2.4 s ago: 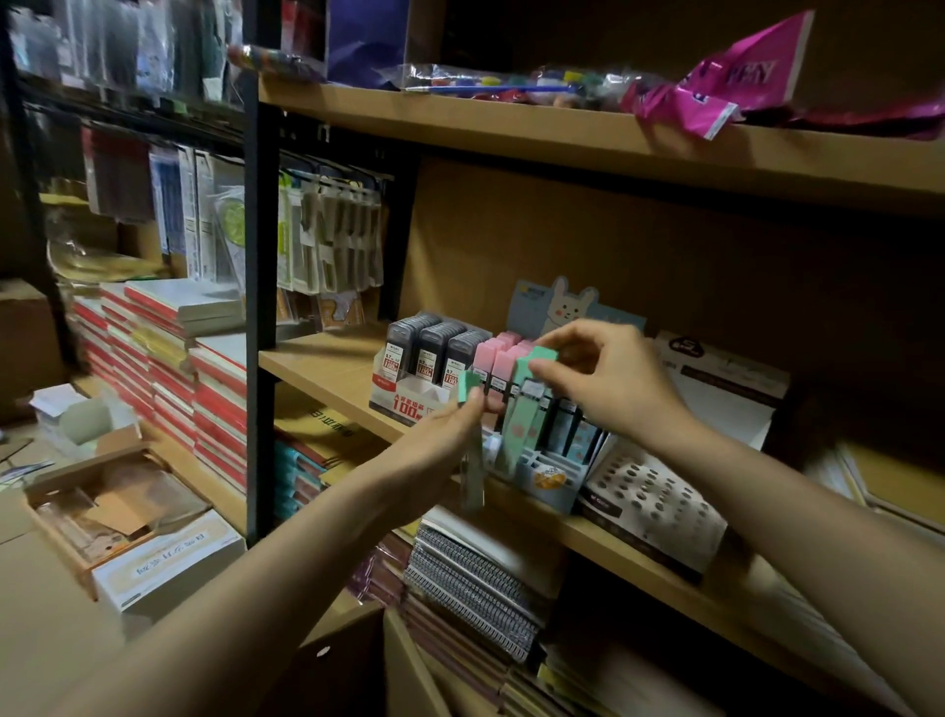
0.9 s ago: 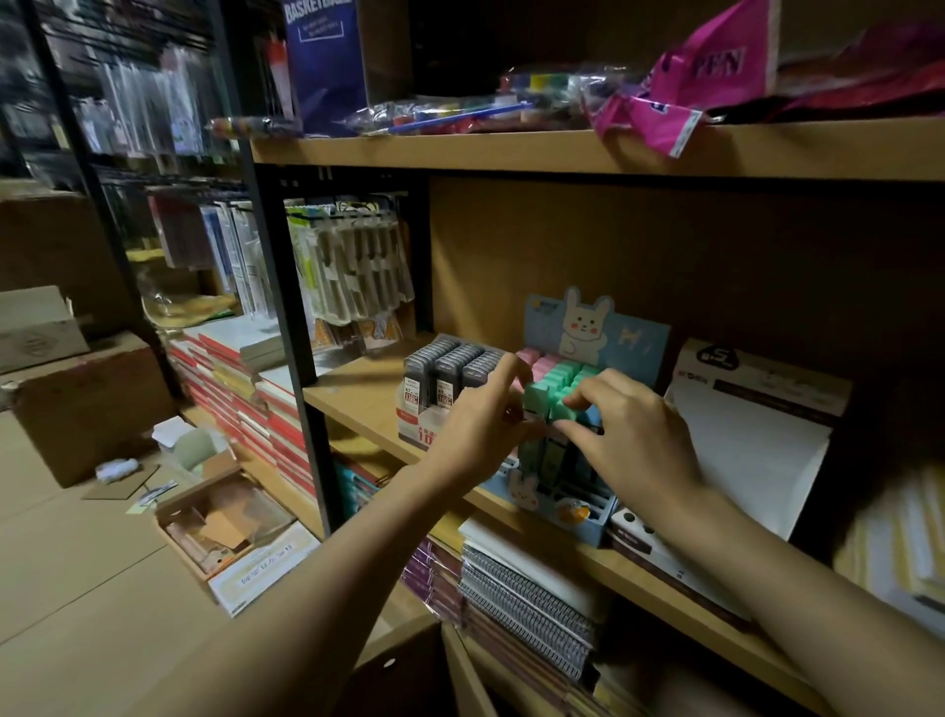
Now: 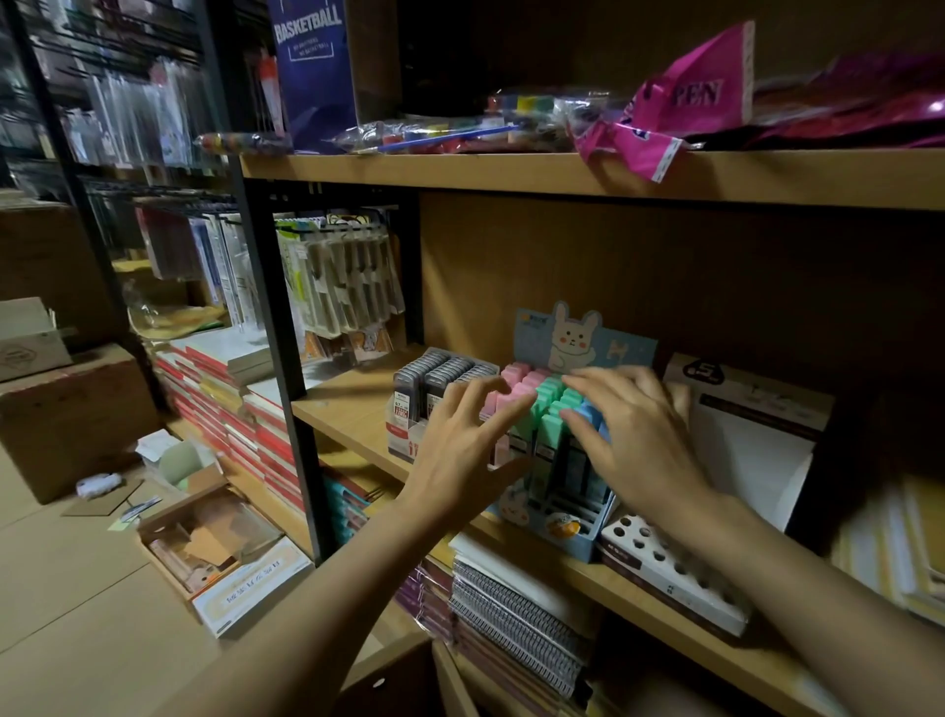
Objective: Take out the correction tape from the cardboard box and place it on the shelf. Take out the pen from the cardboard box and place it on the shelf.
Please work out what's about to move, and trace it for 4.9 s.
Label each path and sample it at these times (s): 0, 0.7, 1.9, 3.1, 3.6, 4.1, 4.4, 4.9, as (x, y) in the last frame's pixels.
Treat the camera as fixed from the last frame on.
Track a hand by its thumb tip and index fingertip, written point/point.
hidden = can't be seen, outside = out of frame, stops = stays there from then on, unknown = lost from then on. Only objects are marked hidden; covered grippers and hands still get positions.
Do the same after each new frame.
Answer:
left hand: (527, 457)/(527, 388) (524, 469)/(523, 401) outside outside outside outside outside outside
right hand: (565, 412)/(566, 383) (553, 445)/(549, 405) outside outside outside outside outside outside

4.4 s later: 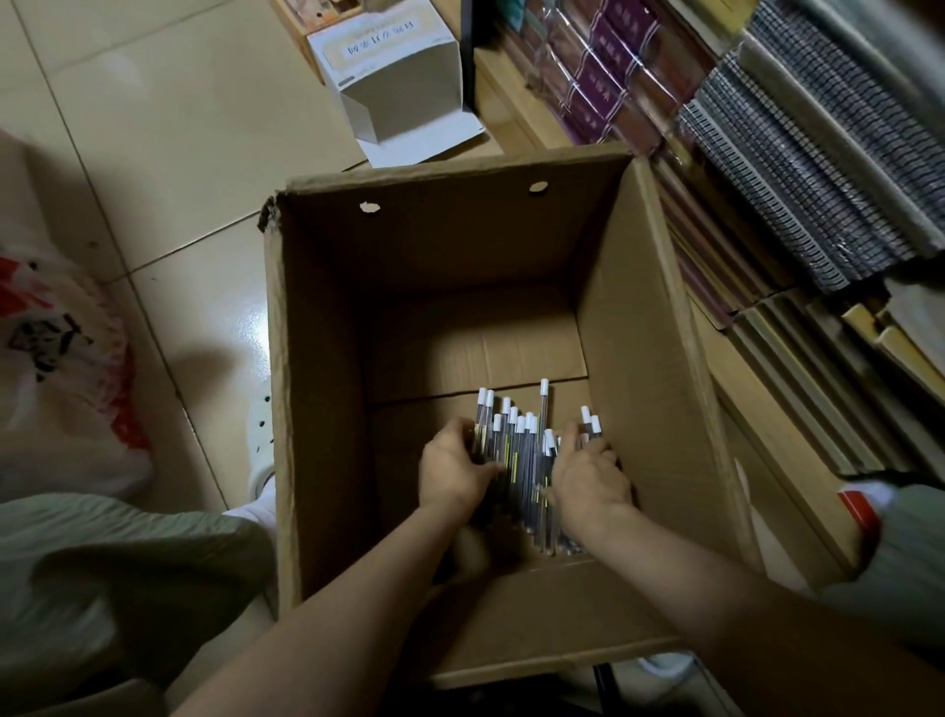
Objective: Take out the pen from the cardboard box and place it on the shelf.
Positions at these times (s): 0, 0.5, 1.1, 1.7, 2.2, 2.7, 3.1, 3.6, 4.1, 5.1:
bunch of white-capped pens: (512, 461) (524, 467) (507, 447) (486, 415) (488, 351) hidden hidden hidden hidden hidden
small bunch of white-capped pens: hidden hidden (547, 440) (577, 402) (628, 346) hidden hidden hidden hidden hidden
left hand: (502, 463)/(478, 428) (511, 472)/(491, 429) (505, 441)/(492, 428) (493, 404)/(494, 406) (522, 316)/(515, 323) unknown
right hand: (562, 473)/(585, 410) (550, 484)/(589, 423) (528, 436)/(548, 414) (566, 383)/(569, 390) (625, 283)/(589, 317) unknown

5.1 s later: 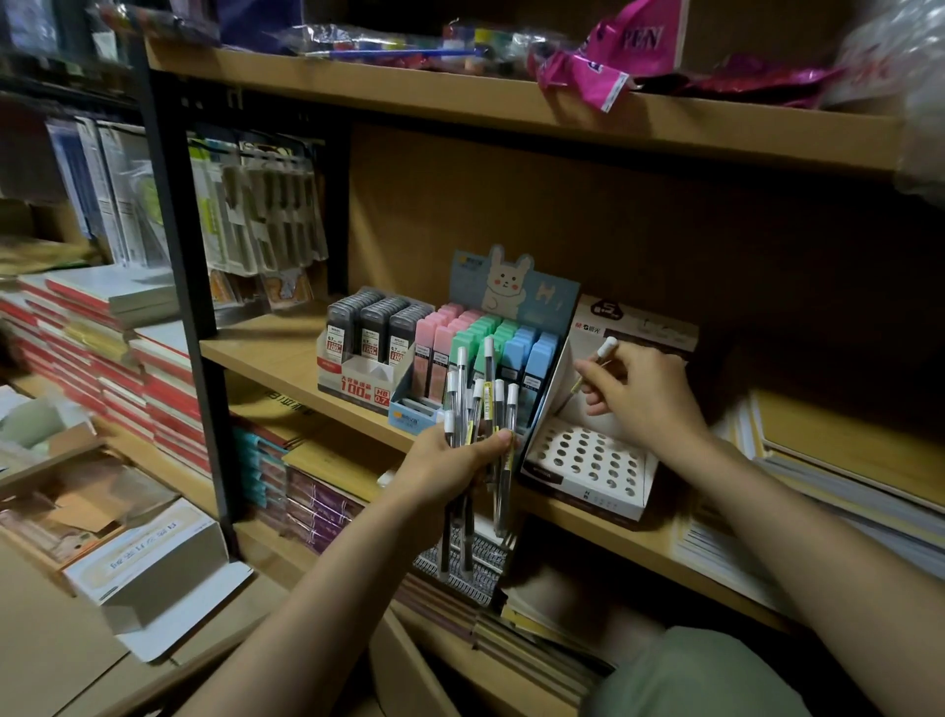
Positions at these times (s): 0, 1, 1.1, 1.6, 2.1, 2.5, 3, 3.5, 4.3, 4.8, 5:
bunch of white-capped pens: (475, 444) (487, 445) (488, 445) (488, 433) (494, 435) (494, 435) (497, 433) (495, 432) (479, 432) stops
white-capped pen: hidden hidden hidden (523, 434) (598, 370) (582, 378) (568, 385) (568, 385) (568, 385) hidden hidden
white-capped pen: hidden hidden hidden hidden hidden hidden hidden (542, 392) (583, 373) (569, 374) (564, 387)
left hand: (507, 434)/(495, 450) (521, 434)/(493, 450) (522, 431)/(496, 448) (523, 419)/(511, 439) (529, 430)/(523, 443) (531, 431)/(515, 442) (536, 432)/(520, 438) (538, 432)/(531, 434) (510, 418)/(521, 441) stops
right hand: (578, 362)/(580, 369) (566, 355)/(572, 325) (564, 362)/(566, 330) (529, 387)/(536, 351) (609, 347)/(621, 318) (586, 353)/(595, 332) (567, 361)/(579, 326) (542, 365)/(540, 335) (584, 353)/(607, 319) (561, 359)/(580, 333) (555, 374)/(572, 352)

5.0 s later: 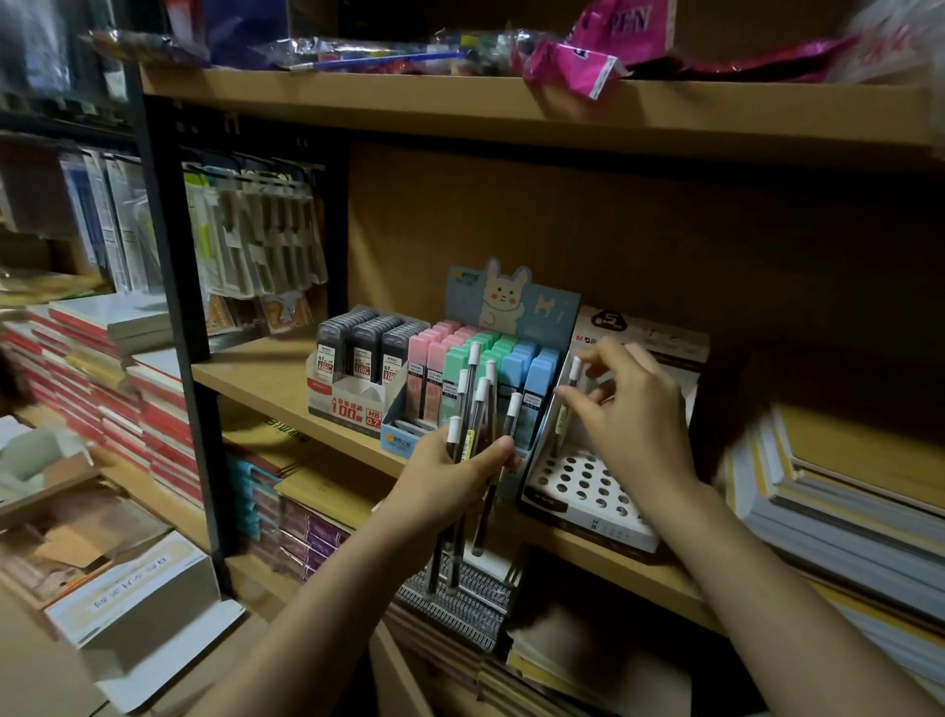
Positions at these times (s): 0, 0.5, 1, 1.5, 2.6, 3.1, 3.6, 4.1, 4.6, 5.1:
bunch of white-capped pens: (471, 455) (494, 455) (502, 473) (472, 467) (458, 466) (463, 468) (473, 463) (442, 470) (455, 479) (461, 471)
white-capped pen: hidden hidden (526, 451) (503, 467) (579, 398) (568, 408) hidden hidden hidden hidden
white-capped pen: hidden hidden hidden hidden hidden hidden (503, 445) (595, 400) (572, 408) (557, 420)
left hand: (507, 438)/(514, 463) (549, 454)/(545, 455) (545, 450)/(549, 482) (522, 430)/(541, 457) (496, 430)/(498, 458) (496, 431)/(507, 456) (515, 416)/(536, 435) (481, 425)/(485, 460) (490, 443)/(504, 457) (502, 434)/(517, 463)
right hand: (556, 390)/(574, 366) (493, 394)/(504, 376) (506, 415)/(495, 392) (526, 410)/(518, 389) (592, 369)/(586, 331) (576, 374)/(568, 340) (540, 383)/(563, 337) (606, 362)/(612, 327) (579, 378)/(572, 338) (559, 375)/(552, 343)

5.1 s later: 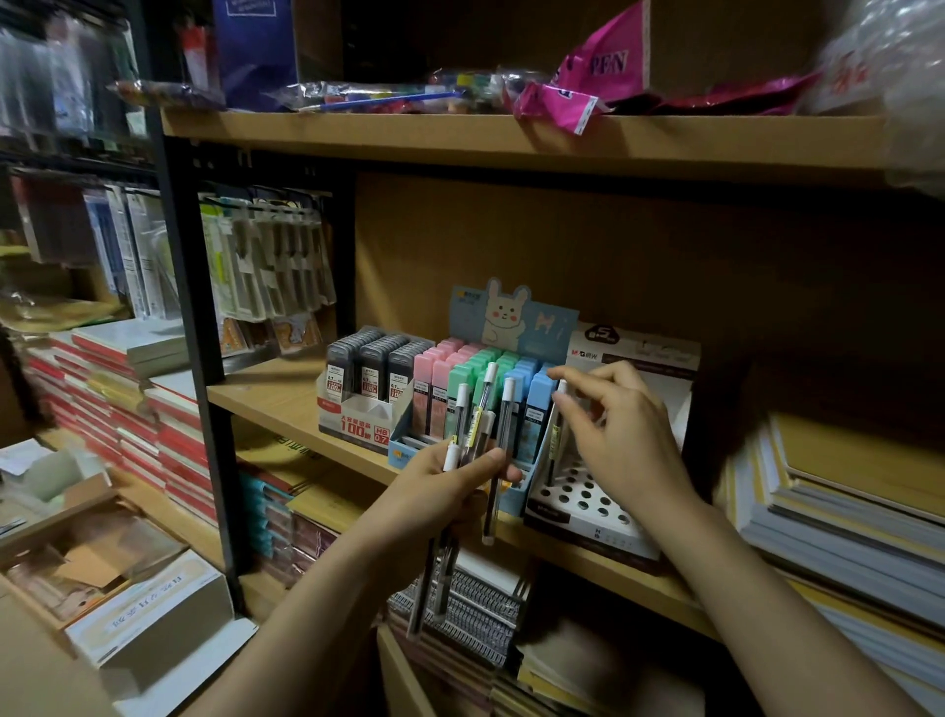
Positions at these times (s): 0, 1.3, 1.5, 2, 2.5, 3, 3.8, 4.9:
bunch of white-capped pens: (465, 485) (471, 473) (442, 492) (451, 501) (451, 488) (499, 469) (450, 504) (517, 480)
white-capped pen: hidden (525, 451) (576, 413) (563, 433) (557, 439) (552, 441) (553, 449) (553, 449)
left hand: (504, 448)/(519, 477) (526, 451)/(542, 475) (490, 446)/(493, 474) (486, 440)/(502, 469) (483, 435)/(498, 448) (530, 473)/(525, 487) (447, 411)/(459, 419) (568, 469)/(561, 497)
right hand: (558, 389)/(551, 359) (529, 405)/(529, 384) (587, 383)/(589, 372) (572, 405)/(571, 393) (560, 414)/(563, 383) (556, 408)/(562, 377) (473, 606)/(498, 520) (562, 421)/(558, 385)

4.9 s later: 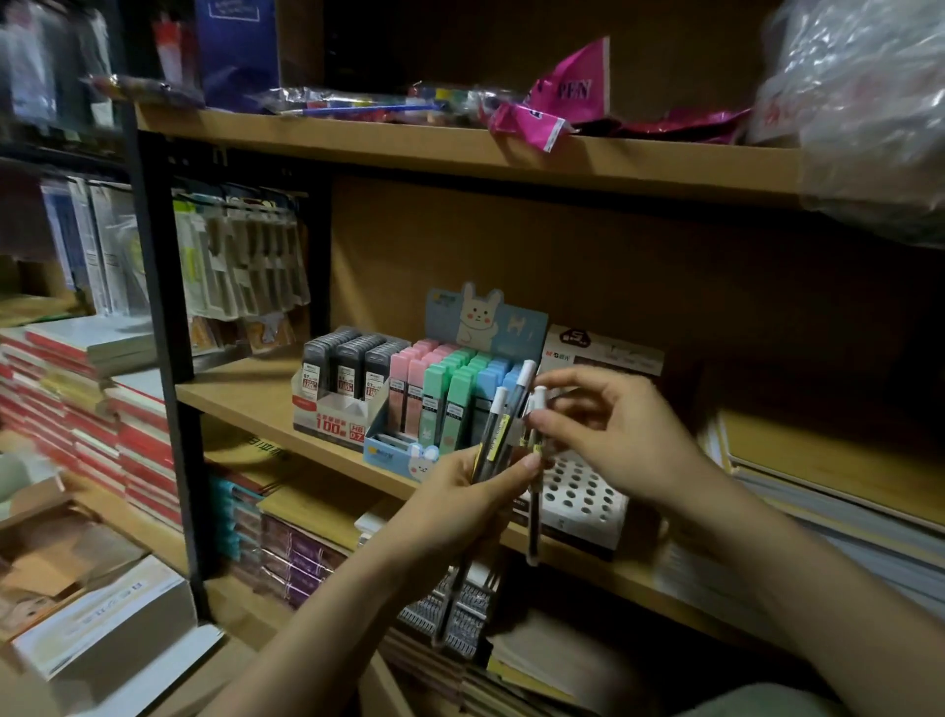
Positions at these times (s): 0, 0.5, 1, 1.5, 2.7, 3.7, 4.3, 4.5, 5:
bunch of white-capped pens: (489, 470) (478, 464) (463, 486) (481, 469) (476, 472) (460, 477) (437, 510) (464, 504) (466, 489)
white-capped pen: (536, 473) (565, 413) (556, 409) hidden (561, 414) hidden hidden hidden hidden
white-capped pen: hidden hidden hidden hidden (568, 407) (555, 422) (555, 422) hidden hidden
white-capped pen: hidden hidden hidden hidden hidden hidden (581, 388) (571, 409) (558, 418)
left hand: (536, 459)/(530, 485) (502, 442)/(481, 457) (482, 443)/(487, 463) (508, 431)/(526, 438) (512, 477)/(509, 474) (485, 430)/(514, 431) (463, 450)/(483, 457) (488, 483)/(497, 444) (487, 484)/(497, 439)
right hand: (531, 415)/(527, 382) (572, 384)/(572, 366) (557, 388)/(561, 377) (496, 401)/(510, 371) (594, 364)/(584, 354) (562, 373)/(563, 343) (587, 352)/(583, 322) (578, 379)/(578, 345) (555, 390)/(570, 372)

